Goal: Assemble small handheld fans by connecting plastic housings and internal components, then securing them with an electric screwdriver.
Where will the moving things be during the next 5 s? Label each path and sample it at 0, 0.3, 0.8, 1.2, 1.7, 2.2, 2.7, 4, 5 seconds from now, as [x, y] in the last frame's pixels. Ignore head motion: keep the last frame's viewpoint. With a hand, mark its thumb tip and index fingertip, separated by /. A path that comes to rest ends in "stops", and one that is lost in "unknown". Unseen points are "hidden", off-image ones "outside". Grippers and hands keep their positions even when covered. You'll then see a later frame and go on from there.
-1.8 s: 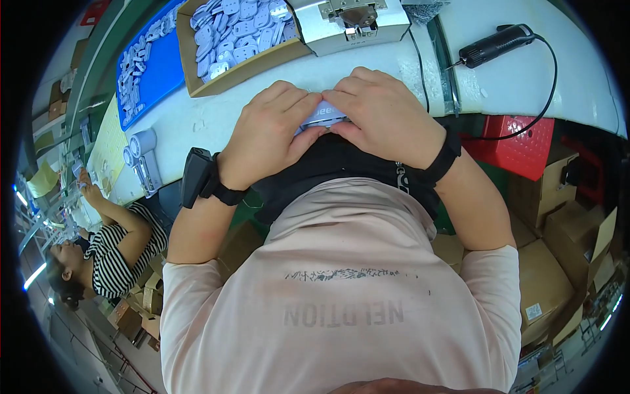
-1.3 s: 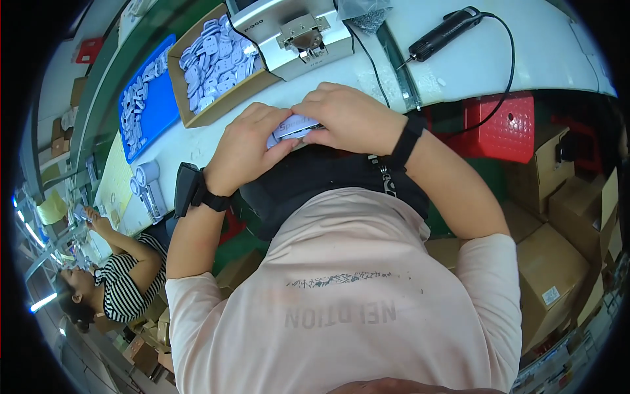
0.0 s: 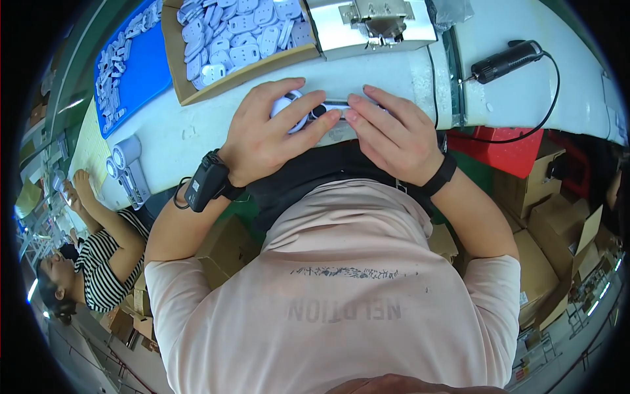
lavender handheld fan: [323, 109] [330, 124] [330, 142] [332, 142] [332, 144] [331, 135] [348, 176] [377, 166] [369, 158]
left hand: [309, 124]/[336, 115] [317, 139]/[332, 114] [331, 157]/[329, 126] [331, 160]/[334, 127] [330, 159]/[335, 127] [325, 158]/[332, 113] [336, 185]/[329, 141] [378, 181]/[384, 157] [376, 171]/[377, 147]
right hand: [370, 131]/[355, 112] [358, 135]/[356, 99] [354, 155]/[348, 122] [355, 153]/[348, 126] [356, 155]/[349, 130] [361, 154]/[351, 123] [366, 188]/[372, 161] [371, 161]/[382, 143] [368, 159]/[377, 143]

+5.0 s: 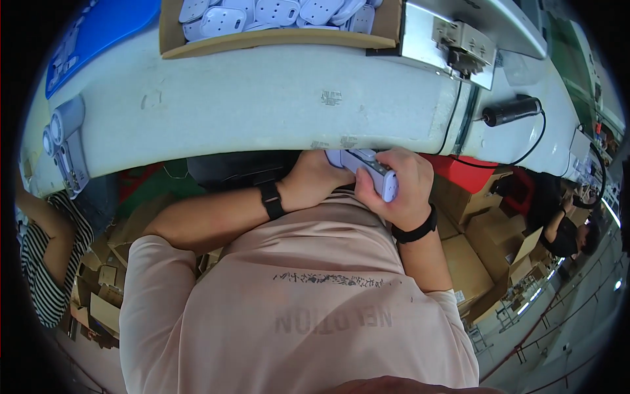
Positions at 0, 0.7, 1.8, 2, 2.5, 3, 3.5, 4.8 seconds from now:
lavender handheld fan: [358, 165] [359, 159] [359, 165] [363, 165] [367, 171] [363, 162] [365, 235] [322, 152]
left hand: [357, 177]/[361, 152] [367, 169]/[364, 137] [367, 167]/[364, 134] [363, 165]/[359, 135] [363, 184]/[363, 151] [367, 180]/[367, 141] [337, 234]/[338, 173] [291, 170]/[252, 100]
right hand: [362, 169]/[382, 157] [360, 162]/[380, 152] [361, 170]/[383, 160] [363, 176]/[385, 166] [366, 173]/[389, 159] [365, 168]/[386, 156] [379, 238]/[400, 234] [349, 182]/[351, 147]

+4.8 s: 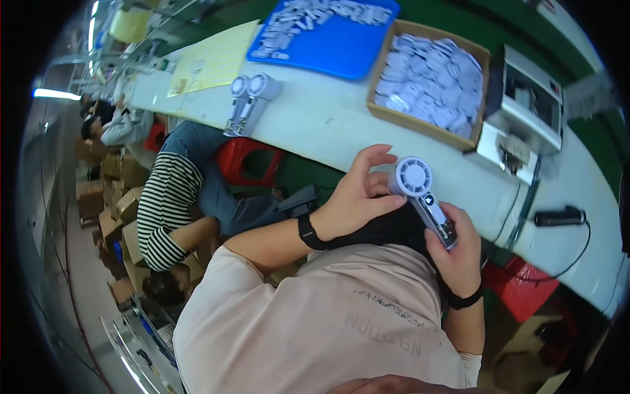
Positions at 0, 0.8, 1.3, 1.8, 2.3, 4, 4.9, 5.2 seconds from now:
lavender handheld fan: [424, 198] [302, 110] [277, 94] [271, 95] [271, 95] [278, 98] [375, 185] [419, 242]
left hand: [401, 204]/[395, 155] [307, 136]/[300, 112] [280, 111]/[267, 100] [330, 126]/[324, 120] [342, 119]/[334, 121] [276, 117]/[265, 100] [348, 193]/[356, 165] [400, 250]/[416, 221]
right hand: [431, 233]/[440, 207] [420, 198]/[426, 168] [447, 190]/[452, 172] [499, 206]/[509, 187] [565, 238]/[563, 238] [570, 238]/[569, 241] [560, 255]/[567, 249] [421, 269]/[455, 228]

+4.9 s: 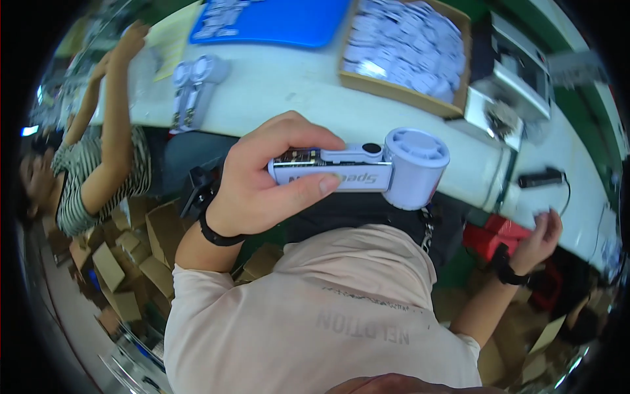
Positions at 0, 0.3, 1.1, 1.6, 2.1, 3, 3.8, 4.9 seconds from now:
lavender handheld fan: [364, 169] [408, 220] [420, 206] [425, 208] [425, 210] [423, 239] [412, 219] [231, 91]
left hand: [331, 182]/[337, 148] [389, 232]/[402, 198] [401, 207]/[406, 186] [407, 211]/[413, 195] [406, 213]/[410, 198] [381, 249]/[400, 216] [375, 228]/[400, 191] [236, 116]/[220, 101]
right hand: [544, 215]/[550, 208] [411, 246]/[444, 201] [421, 222]/[451, 184] [419, 219]/[448, 186] [419, 222]/[447, 188] [413, 268]/[464, 229] [416, 250]/[442, 207] [469, 185]/[477, 153]

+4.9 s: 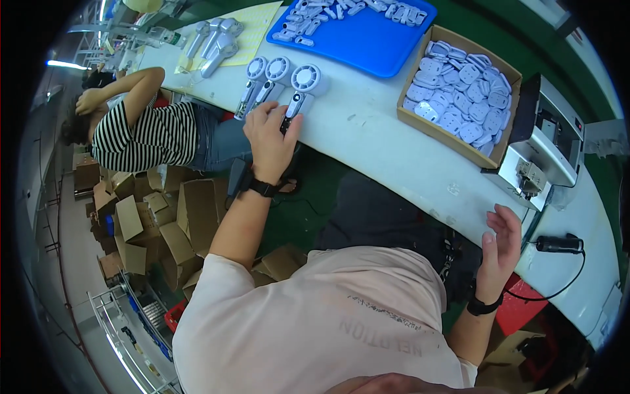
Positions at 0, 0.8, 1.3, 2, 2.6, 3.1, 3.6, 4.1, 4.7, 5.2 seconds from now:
lavender handheld fan: [299, 98] [293, 85] stops
left hand: [299, 121]/[287, 104] [376, 94]/[380, 81] [371, 90]/[376, 69] [373, 86]/[376, 67] [371, 89]/[373, 72] [378, 94]/[379, 75] [376, 104]/[384, 82] [377, 108]/[386, 83] [373, 105]/[382, 82] [373, 99]/[376, 80]
right hand: [489, 234]/[502, 206] [569, 264]/[574, 267] [574, 267]/[576, 266] [576, 258]/[583, 264] [574, 265]/[581, 266] [573, 272]/[579, 272] stops

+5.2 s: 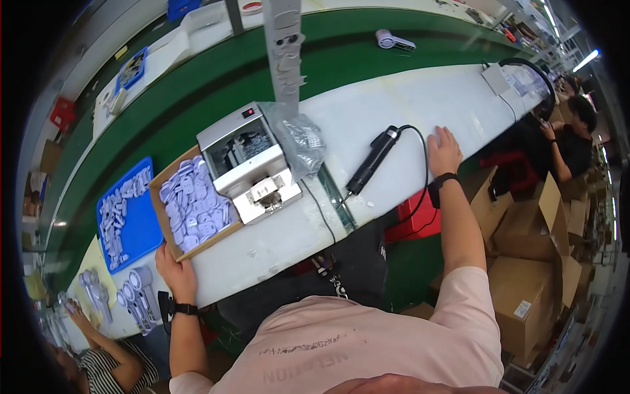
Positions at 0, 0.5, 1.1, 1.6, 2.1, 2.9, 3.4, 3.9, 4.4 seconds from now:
lavender handheld fan: [394, 40] [394, 40] [394, 40] [394, 40] [367, 54] [414, 136] [312, 222] [301, 230] [286, 228]
left hand: [183, 253]/[173, 240] [182, 251]/[171, 239] [184, 252]/[176, 241] [181, 257]/[174, 247] [182, 264]/[174, 252] [190, 253]/[179, 236] [158, 227]/[152, 218] [164, 198]/[161, 191] [266, 255]/[269, 243]
right hand: [434, 137]/[441, 128] [432, 136]/[440, 127] [431, 137]/[439, 128] [438, 96]/[443, 106] [369, 55]/[373, 42] [421, 137]/[427, 122] [298, 249]/[300, 228] [294, 255]/[295, 231] [287, 254]/[285, 227]

